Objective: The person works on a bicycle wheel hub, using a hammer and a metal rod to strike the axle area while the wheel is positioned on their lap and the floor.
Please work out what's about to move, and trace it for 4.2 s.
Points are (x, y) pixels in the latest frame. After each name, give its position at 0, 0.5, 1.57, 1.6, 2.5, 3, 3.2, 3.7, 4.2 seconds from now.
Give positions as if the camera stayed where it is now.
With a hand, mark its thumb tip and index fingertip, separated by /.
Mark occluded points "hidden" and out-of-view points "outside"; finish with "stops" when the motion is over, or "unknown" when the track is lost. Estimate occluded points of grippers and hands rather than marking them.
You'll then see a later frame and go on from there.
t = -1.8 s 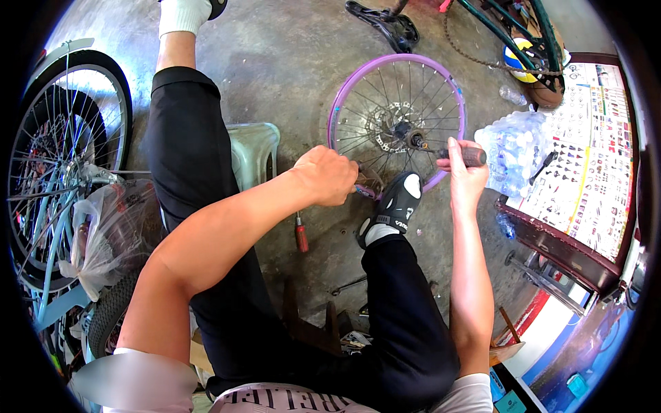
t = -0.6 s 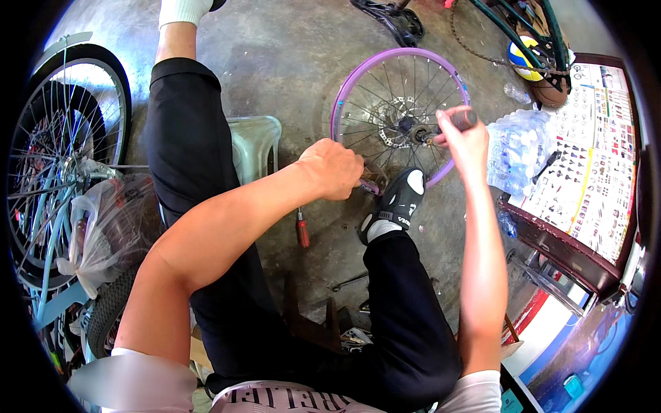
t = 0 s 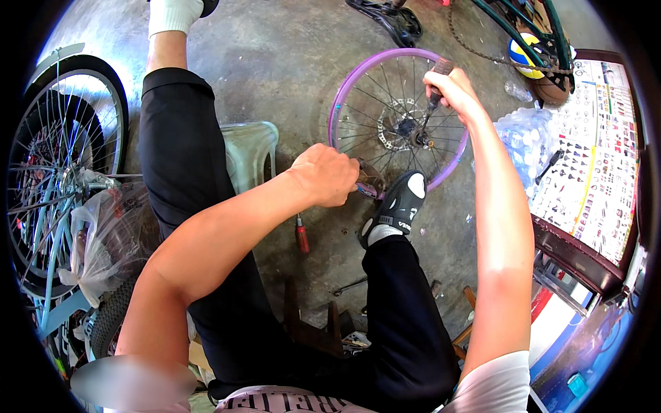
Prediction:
large brown-handled screwdriver: (434, 100) (430, 94) (449, 146) (450, 146) (427, 150) (436, 118) (421, 122) (476, 170) (467, 162)
small wooden-handled claw hammer: (359, 174) (359, 179) (361, 174) (361, 175) (362, 174) (360, 170) (359, 164) (357, 125) (355, 129)
left hand: (351, 190)/(338, 174) (350, 192)/(338, 176) (352, 187)/(338, 171) (352, 187)/(338, 171) (352, 187)/(340, 171) (352, 182)/(339, 166) (356, 175)/(340, 160) (356, 134)/(337, 130) (354, 138)/(336, 134)
right hand: (426, 79)/(430, 83) (421, 70)/(424, 76) (451, 133)/(464, 136) (452, 134)/(464, 136) (403, 139)/(422, 137) (419, 105)/(439, 110) (406, 114)/(426, 113) (508, 175)/(502, 172) (488, 160)/(486, 160)

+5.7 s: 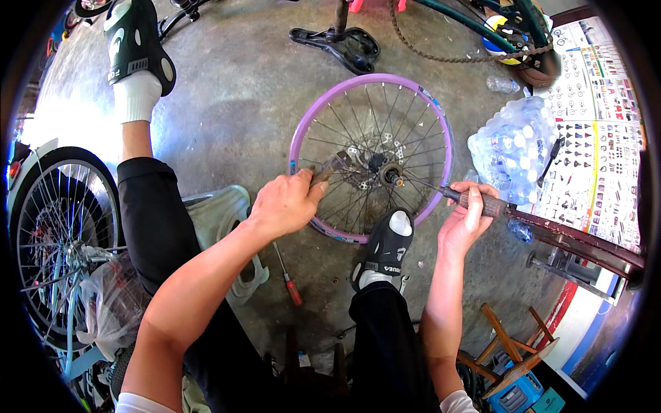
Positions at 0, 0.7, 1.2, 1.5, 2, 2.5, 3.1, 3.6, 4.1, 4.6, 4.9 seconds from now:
large brown-handled screwdriver: (452, 193) (450, 174) (449, 184) (438, 195) (433, 210) (421, 229) (442, 204) (433, 207) (423, 206) (418, 201) (413, 202)
right hand: (476, 189)/(481, 185) (474, 162)/(474, 160) (474, 178)/(473, 175) (447, 195)/(459, 188) (427, 210)/(443, 204) (409, 229)/(425, 225) (459, 209)/(466, 200) (451, 220)/(453, 211) (436, 217)/(444, 209) (427, 207)/(432, 201) (415, 214)/(435, 207)

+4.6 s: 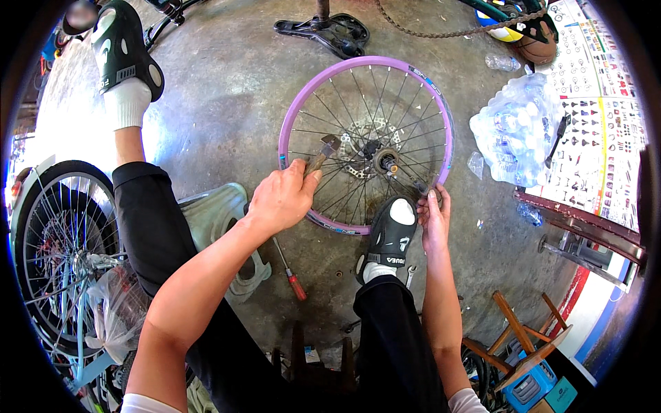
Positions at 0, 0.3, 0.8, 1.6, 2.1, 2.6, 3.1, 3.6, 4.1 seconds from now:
large brown-handled screwdriver: (421, 188) (416, 189) (419, 201) (416, 199) (412, 194) (424, 184) (424, 171) (423, 166) (411, 174)
right hand: (431, 193)/(436, 187) (419, 202)/(439, 193) (421, 208)/(431, 216) (420, 204)/(419, 217) (409, 203)/(417, 208) (432, 180)/(438, 207) (429, 177)/(445, 174) (422, 168)/(449, 185) (416, 186)/(431, 181)

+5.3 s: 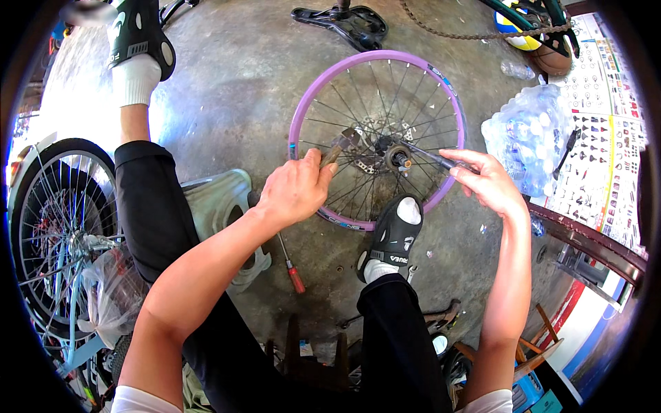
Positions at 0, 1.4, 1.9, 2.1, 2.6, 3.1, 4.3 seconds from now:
large brown-handled screwdriver: (439, 160) (452, 233) (445, 225) stops
small wooden-handled claw hammer: (332, 155) (334, 161) (355, 182) (356, 188) (403, 213) (465, 259) (458, 259)
left hand: (331, 169)/(314, 160) (335, 173)/(319, 161) (351, 197)/(340, 175) (353, 202)/(344, 177) (373, 232)/(386, 179) (351, 237)/(367, 215) (314, 245)/(317, 231)
right hand: (454, 175)/(444, 158) (439, 241)/(447, 241) (437, 242)/(449, 240) (435, 241)/(443, 237) (401, 213)/(392, 197) (462, 253)/(458, 260) (369, 366)/(374, 365)

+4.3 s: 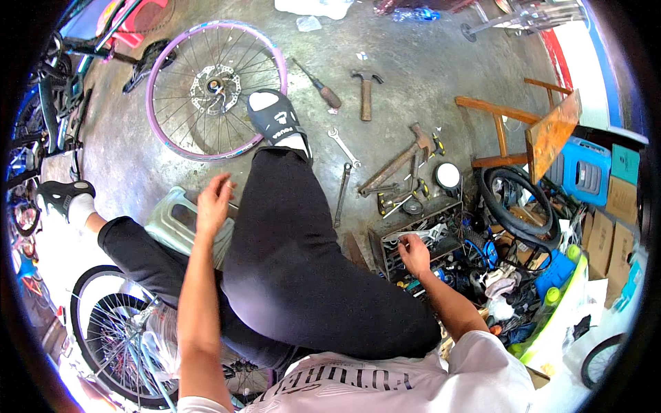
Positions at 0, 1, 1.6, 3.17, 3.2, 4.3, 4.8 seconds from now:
purple-rimmed bicycle wheel: (217, 90) (217, 90) (217, 90) (217, 90) (217, 90) (174, 120) (171, 123)
green-handled pliers: hidden hidden hidden (193, 124) (191, 125) (251, 78) (240, 87)
left hand: (226, 186)/(225, 177) (231, 228)/(231, 223) (224, 233)/(224, 228) (170, 117)/(184, 109) (168, 115)/(182, 108) (260, 77)/(265, 81) (249, 82)/(250, 87)
right hand: (398, 243)/(401, 238) (402, 266)/(403, 262) (440, 213)/(439, 213) (237, 103)/(233, 103) (247, 90)/(242, 91) (241, 126)/(242, 109) (236, 135)/(234, 109)

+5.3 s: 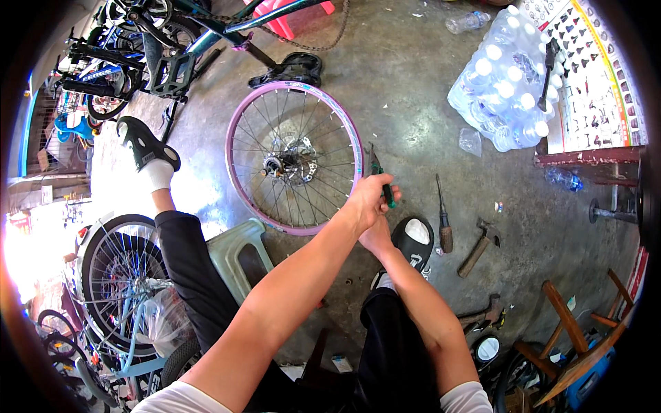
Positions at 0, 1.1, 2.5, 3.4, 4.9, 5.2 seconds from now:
purple-rimmed bicycle wheel: (294, 158) (282, 158) (282, 158) (282, 158) (299, 157) (310, 155)
green-handled pliers: (379, 176) (459, 169) hidden hidden (442, 211) (462, 228)
left hand: (389, 177)/(390, 181) (467, 198)/(445, 156) unknown
right hand: (350, 219)/(358, 201) (449, 204)/(471, 172) unknown

